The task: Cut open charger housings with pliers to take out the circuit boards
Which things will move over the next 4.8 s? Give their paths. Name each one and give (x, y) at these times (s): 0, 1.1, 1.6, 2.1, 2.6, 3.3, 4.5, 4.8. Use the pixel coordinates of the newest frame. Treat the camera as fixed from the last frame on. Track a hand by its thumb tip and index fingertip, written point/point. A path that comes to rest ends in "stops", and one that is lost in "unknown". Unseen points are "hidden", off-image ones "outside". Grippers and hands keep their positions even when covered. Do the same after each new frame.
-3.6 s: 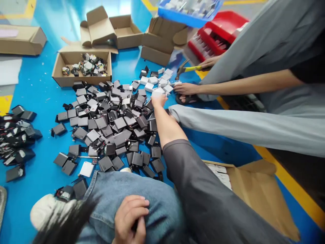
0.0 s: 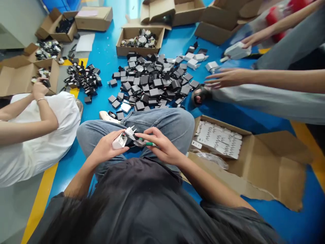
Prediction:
green-handled pliers: (143, 142) (112, 139) (110, 133) (111, 132) (141, 106) (133, 117) (197, 90) hidden
white charger housing: (119, 142) (93, 148) (96, 140) (102, 140) (95, 143) (112, 121) (137, 109) (133, 112)
circuit board with white plug: hidden hidden hidden hidden (128, 110) (119, 116) (195, 85) (184, 101)
left hand: (128, 149)/(128, 131) (103, 155)/(102, 141) (106, 144)/(104, 136) (110, 141)/(108, 140) (98, 141)/(97, 141) (119, 117)/(121, 116) (140, 102)/(142, 101) (135, 106)/(135, 106)
right hand: (146, 143)/(135, 136) (126, 136)/(109, 128) (116, 127)/(117, 124) (117, 125)/(119, 125) (144, 104)/(144, 103) (140, 120)/(135, 110) (198, 86)/(195, 87) (186, 99)/(186, 100)

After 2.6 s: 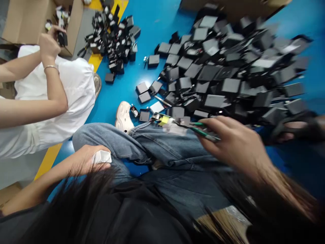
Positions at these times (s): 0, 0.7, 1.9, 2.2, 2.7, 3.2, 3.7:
green-handled pliers: (193, 127) (171, 141) outside hidden hidden hidden hidden
white charger housing: (103, 158) (139, 152) (184, 131) (169, 124) (164, 123) stops
circuit board with white plug: (165, 121) (149, 130) outside (274, 135) (265, 134) hidden hidden
left hand: (106, 160)/(106, 152) (155, 160)/(154, 143) (200, 126)/(198, 119) (178, 118)/(176, 114) (173, 119)/(170, 116) (171, 119)/(168, 117) (174, 122)/(170, 118)
right hand: (203, 130)/(201, 124) (181, 151)/(178, 132) outside (283, 136)/(278, 134) (294, 132)/(277, 129) unknown

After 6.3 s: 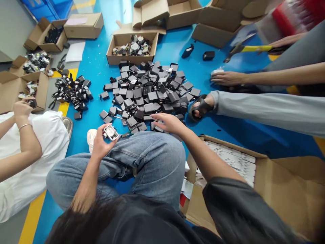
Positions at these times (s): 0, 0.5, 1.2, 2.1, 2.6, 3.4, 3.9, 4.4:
green-handled pliers: hidden hidden (120, 140) (131, 172) (113, 189) (108, 181) (105, 223) (192, 155)
white charger housing: (111, 134) (87, 146) (97, 169) (100, 198) (87, 196) (86, 191) (88, 230) (75, 225)
left hand: (116, 139)/(108, 126) (94, 150)/(82, 139) (100, 181)/(101, 159) (104, 219)/(109, 185) (94, 200)/(84, 186) (93, 194)/(84, 181) (92, 241)/(102, 221) (76, 221)/(83, 201)
right hand: (153, 123)/(149, 118) (130, 136)/(129, 134) (118, 144)/(116, 140) (125, 187)/(121, 170) (127, 192)/(106, 179) (120, 188)/(118, 179) (116, 216)/(118, 206) (194, 172)/(191, 164)

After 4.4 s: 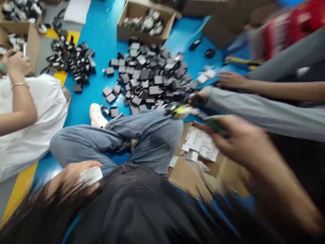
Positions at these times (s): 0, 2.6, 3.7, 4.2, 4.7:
white charger housing: (91, 176) hidden (161, 139) (176, 131) (196, 120)
small circuit board: (180, 110) (193, 132) (196, 89) hidden hidden
right hand: (206, 131)/(201, 128) (207, 125)/(196, 126) (195, 89)/(192, 91) outside (198, 137)/(205, 111)

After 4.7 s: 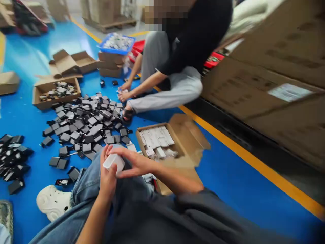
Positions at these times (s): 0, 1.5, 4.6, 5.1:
green-handled pliers: hidden hidden (88, 212) (98, 199)
white charger housing: (114, 163) (138, 155) hidden hidden
left hand: (114, 164)/(108, 147) (129, 177)/(125, 165) outside/(108, 230) outside
right hand: (122, 179)/(111, 157) (136, 162)/(140, 143) (89, 236)/(84, 223) (97, 229)/(87, 204)

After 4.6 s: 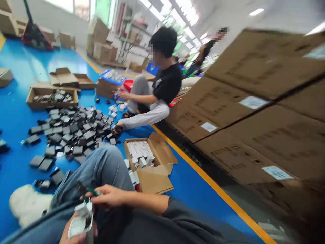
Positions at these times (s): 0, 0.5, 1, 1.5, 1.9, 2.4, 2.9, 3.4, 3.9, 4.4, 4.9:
green-handled pliers: (88, 190) (107, 169) (73, 227) (73, 232) outside (107, 237) (104, 226) (101, 217) (89, 186) (83, 200) (104, 180)
white charger housing: (80, 226) (57, 228) outside outside outside outside outside outside outside outside outside
left hand: (106, 224)/(104, 207) (71, 227)/(64, 215) outside/(62, 229) outside/(64, 234) outside outside outside outside/(81, 239) outside/(94, 235) outside/(101, 243) outside/(95, 231)
right hand: (90, 208)/(83, 201) (106, 188)/(93, 177) (89, 204)/(68, 209) (88, 204)/(80, 204) (108, 209)/(104, 211) (121, 208)/(114, 209) unknown

